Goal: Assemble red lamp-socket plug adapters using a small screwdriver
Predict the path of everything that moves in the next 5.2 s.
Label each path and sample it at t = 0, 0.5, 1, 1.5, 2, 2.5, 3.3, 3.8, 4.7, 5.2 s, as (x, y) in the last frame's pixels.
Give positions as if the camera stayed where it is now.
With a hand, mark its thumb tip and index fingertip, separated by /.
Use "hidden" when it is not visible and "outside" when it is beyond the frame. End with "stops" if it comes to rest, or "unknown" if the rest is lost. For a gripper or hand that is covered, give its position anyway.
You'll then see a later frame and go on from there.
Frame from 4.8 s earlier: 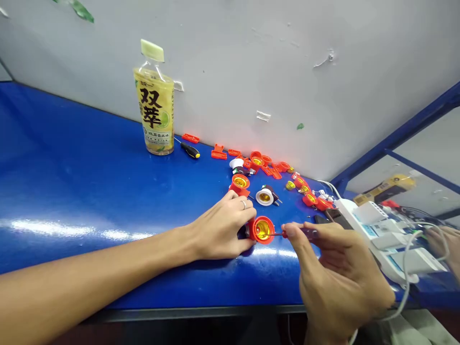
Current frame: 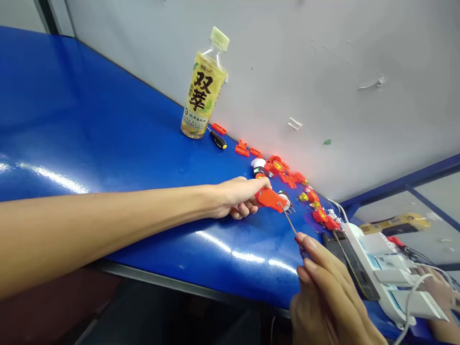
red lamp-socket plug adapter: (270, 198) (271, 198) (266, 213) (262, 227) (267, 232) stops
small red-handled screwdriver: (298, 237) (298, 239) (316, 253) (318, 255) (318, 259) (316, 253) (323, 259) (328, 259) (325, 252) (323, 242)
right hand: (293, 267)/(302, 260) (303, 267)/(310, 265) (346, 266)/(353, 268) (353, 267)/(357, 264) (353, 268)/(356, 267) (345, 259)/(345, 260) (353, 263)/(355, 266) (364, 264)/(368, 266) (359, 250)/(360, 252) (354, 227)/(353, 228)

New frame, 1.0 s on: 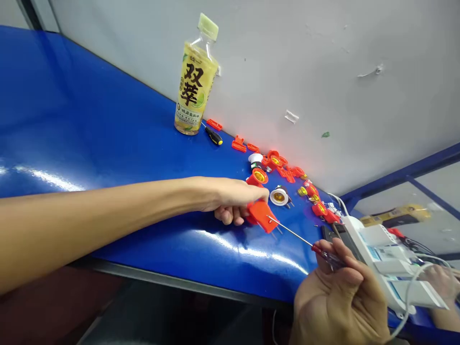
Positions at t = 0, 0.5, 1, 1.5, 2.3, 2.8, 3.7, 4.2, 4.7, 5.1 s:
red lamp-socket plug adapter: (262, 207) (258, 222) (264, 227) stops
small red-handled screwdriver: (313, 246) (315, 249) (315, 252) (314, 247) (320, 253) (325, 252) (322, 245) (319, 235) (306, 213) (305, 206)
right hand: (343, 258)/(350, 260) (350, 259)/(354, 256) (350, 260)/(353, 260) (343, 251)/(342, 253) (351, 255)/(353, 258) (362, 256)/(366, 257) (356, 242)/(357, 244) (350, 219)/(350, 220) (321, 196)/(331, 182) (319, 190)/(329, 166)

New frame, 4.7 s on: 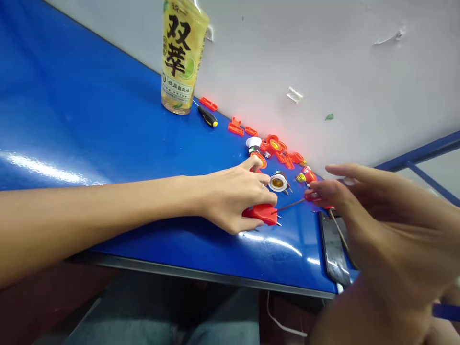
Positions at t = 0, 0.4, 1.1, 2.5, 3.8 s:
small red-handled screwdriver: (308, 198) (307, 191) (307, 189) (311, 194) (326, 214)
right hand: (326, 180)/(338, 164) (324, 173)/(339, 145) (321, 163)/(313, 155) (321, 174)/(324, 161) (342, 195)/(356, 207)

